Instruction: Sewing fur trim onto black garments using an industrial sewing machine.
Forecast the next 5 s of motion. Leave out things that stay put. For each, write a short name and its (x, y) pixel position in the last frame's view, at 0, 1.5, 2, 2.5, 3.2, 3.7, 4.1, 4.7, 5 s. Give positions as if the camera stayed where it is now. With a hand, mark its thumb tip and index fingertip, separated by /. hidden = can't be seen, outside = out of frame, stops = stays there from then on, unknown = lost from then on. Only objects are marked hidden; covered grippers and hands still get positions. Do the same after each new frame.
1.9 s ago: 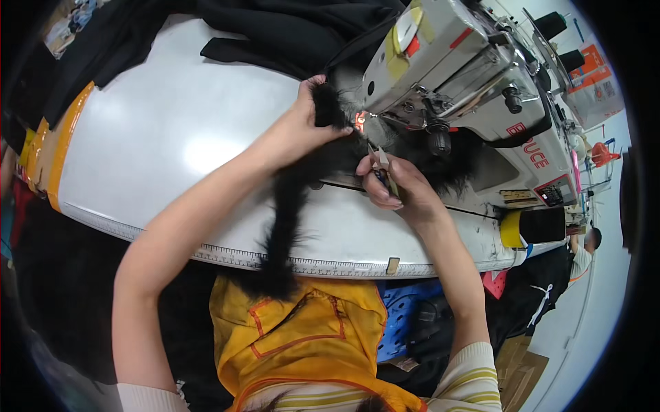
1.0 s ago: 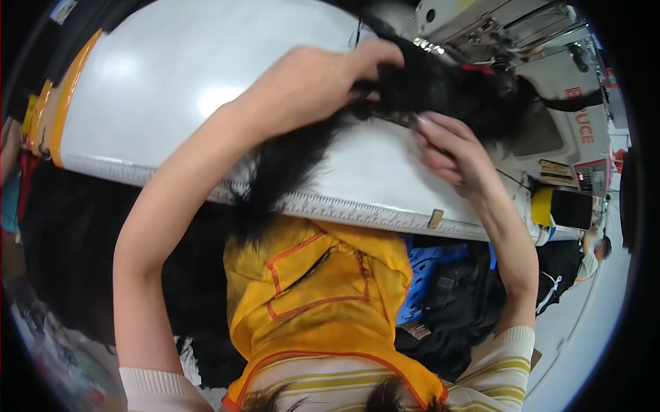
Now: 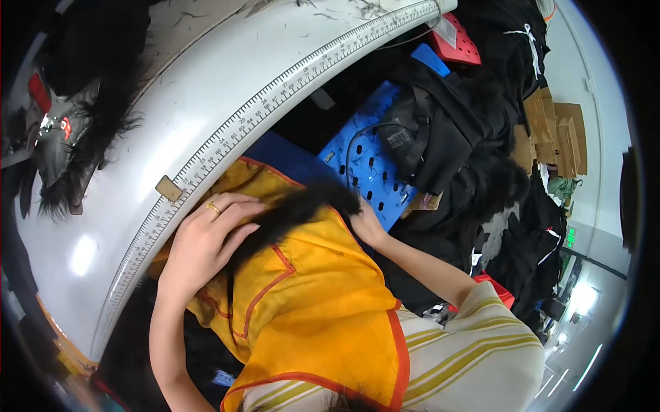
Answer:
long black fur strip: hidden (188, 289) (223, 311) (225, 231) (208, 231) (304, 152) (201, 205) (270, 233) (248, 240)
black fur-trimmed garment: (77, 103) (77, 103) (77, 103) (77, 103) (77, 103) (77, 103) (77, 103) (12, 157) (32, 116)
left hand: (256, 226)/(258, 206) (188, 297)/(175, 297) (226, 308)/(219, 308) (180, 299)/(189, 276) (111, 304)/(136, 238) (234, 286)/(212, 268) unknown
right hand: (346, 215)/(341, 195) (378, 174)/(376, 174) (183, 298)/(175, 283) (242, 283)/(195, 245) (214, 258)/(162, 223) (388, 22)/outside (530, 44)/(523, 38) (353, 41)/(341, 30) (156, 56)/(153, 49)

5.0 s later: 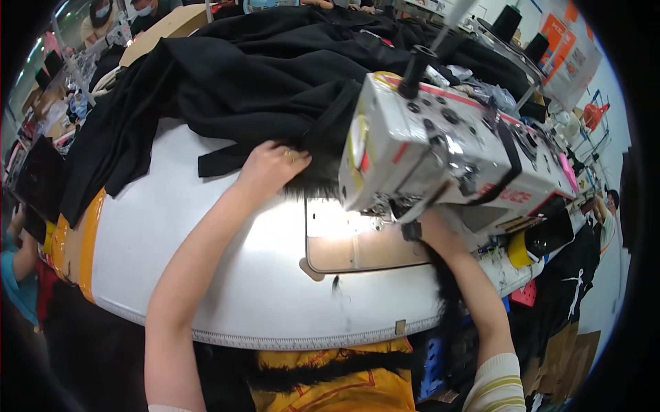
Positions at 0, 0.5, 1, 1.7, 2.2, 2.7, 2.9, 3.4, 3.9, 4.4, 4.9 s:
long black fur strip: (356, 364) (349, 368) (349, 368) (349, 368) (349, 368) (349, 368) (349, 368) (349, 368) (370, 362) (384, 352) (385, 350)
black fur-trimmed garment: (278, 113) (216, 134) (158, 172) (167, 218) (214, 197) (219, 231) (193, 234) (209, 243) (213, 217) (240, 207) (238, 199)
left hand: (290, 170)/(302, 160) (88, 181)/(96, 175) (260, 171)/(266, 142) (195, 241)/(187, 204) (299, 223)/(307, 173) (259, 231)/(245, 213) (268, 238)/(252, 222) (305, 294)/(325, 264) (327, 190)/(320, 173) (339, 271)/(358, 250) (322, 268)/(347, 251)
right hand: (402, 217)/(400, 208) (345, 167)/(328, 150) (379, 178)/(366, 166) (292, 280)/(276, 273) (345, 301)/(329, 294) (335, 303)/(310, 301) (325, 329)/(298, 331) (307, 387)/(288, 379) (365, 277)/(344, 263) (413, 240)/(403, 235) (369, 252)/(367, 240)

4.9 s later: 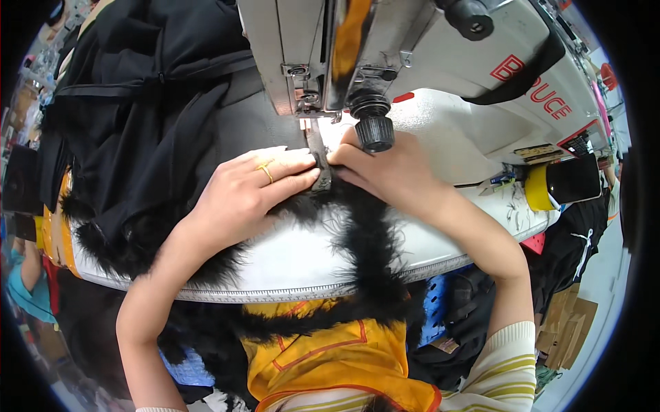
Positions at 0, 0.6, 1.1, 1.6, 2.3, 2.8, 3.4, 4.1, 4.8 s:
long black fur strip: (376, 297) (377, 292) (379, 292) (378, 284) (381, 288) (394, 282) (391, 263) (286, 293) (289, 264)
black fur-trimmed garment: (175, 129) (178, 128) (178, 131) (161, 116) (167, 117) (153, 133) (150, 149) (167, 140) (159, 114)
left hand: (280, 197)/(309, 173) (282, 213)/(311, 181) (283, 221)/(312, 177) (268, 184)/(294, 143) (270, 174)/(297, 139) (274, 188)/(289, 160) (293, 177)/(298, 167) (254, 222)/(279, 206) (254, 154)/(283, 143)
right hand: (345, 174)/(340, 157) (364, 177)/(340, 172) (360, 185)/(337, 179) (362, 158)/(363, 156) (358, 142)/(363, 145) (345, 172)/(340, 156) (362, 174)/(336, 143) (334, 194)/(308, 189) (367, 144)/(366, 146)

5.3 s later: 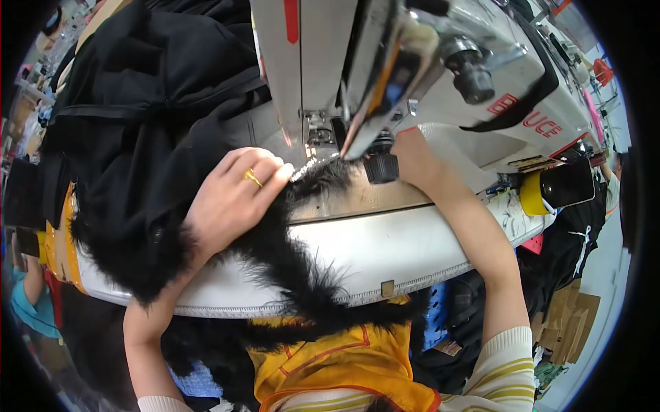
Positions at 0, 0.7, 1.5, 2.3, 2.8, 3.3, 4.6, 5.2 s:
long black fur strip: (299, 288) (268, 314) (287, 295) (270, 312) (272, 292) (281, 304) (255, 336) (224, 309)
black fur-trimmed garment: (165, 149) (172, 165) (167, 140) (168, 158) (184, 139) (183, 147) (185, 145) (165, 119)
left hand: (274, 185)/(294, 164) (257, 233)/(277, 216) (269, 174)/(288, 163) (269, 209)/(291, 180) (283, 171)/(310, 147) (268, 206)/(283, 172) (232, 248)/(251, 207) (256, 203)/(286, 170)
right hand: (361, 154)/(353, 147) (362, 176)/(326, 170) (390, 146)/(374, 138) (384, 166)/(336, 153) (399, 149)/(383, 137) (399, 162)/(397, 157) (349, 206)/(321, 183) (367, 177)/(361, 158)

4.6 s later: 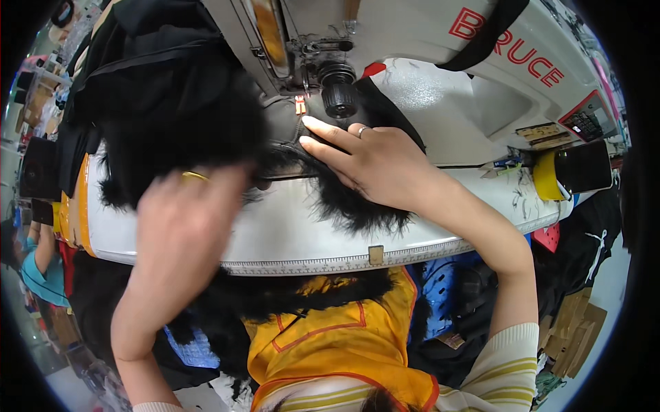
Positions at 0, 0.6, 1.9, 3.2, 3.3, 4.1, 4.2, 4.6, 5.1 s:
long black fur strip: (237, 294) (209, 262) (219, 257) (221, 281) (221, 280) (238, 250) (240, 254) (237, 256) (232, 251)
black fur-trimmed garment: (180, 103) (166, 84) (173, 86) (184, 111) (184, 111) (179, 98) stops
left hand: (218, 199)/(238, 158) (250, 161)/(280, 130) (143, 138)/(167, 107) (262, 193)/(291, 157) (264, 192)/(292, 155) (266, 138)/(292, 123) (267, 135)/(293, 121) (264, 143)/(283, 131) (264, 165)/(283, 145)
right hand: (344, 168)/(312, 142) (363, 139)/(357, 120) (350, 108)/(329, 105) (372, 130)/(368, 124) (373, 129)/(369, 124) (386, 112)/(381, 111) (384, 113)/(380, 112) (379, 127)/(341, 115) (378, 142)/(329, 115)

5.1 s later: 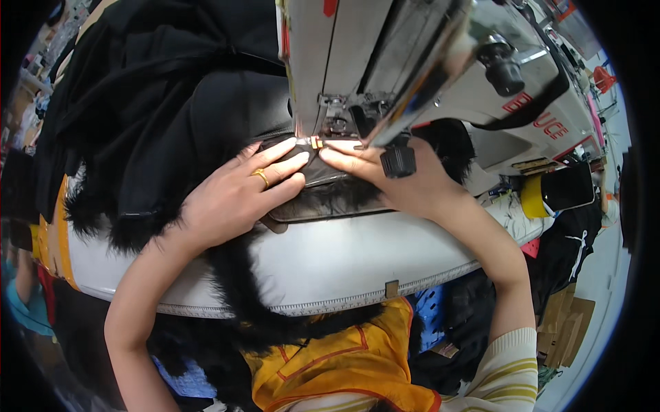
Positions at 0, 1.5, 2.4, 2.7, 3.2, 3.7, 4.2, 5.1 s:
long black fur strip: (242, 294) (272, 294) (280, 277) (281, 276) (287, 281) (277, 296) (278, 287) (287, 282)
black fur-trimmed garment: (170, 124) (174, 116) (181, 110) (178, 110) (183, 109) (171, 113) (168, 116) (181, 112)
left hand: (272, 203)/(292, 181) (282, 179)/(299, 169) (286, 178)/(307, 161) (279, 173)/(305, 152) (277, 172)/(301, 152) (273, 184)/(303, 169) (272, 175)/(287, 165) (281, 173)/(303, 154)
right hand: (384, 176)/(339, 150) (409, 175)/(379, 157) (373, 168)/(363, 159) (381, 162)/(376, 160) (380, 157)/(371, 153) (394, 173)/(362, 157) (391, 168)/(362, 144) (394, 153)/(372, 137)

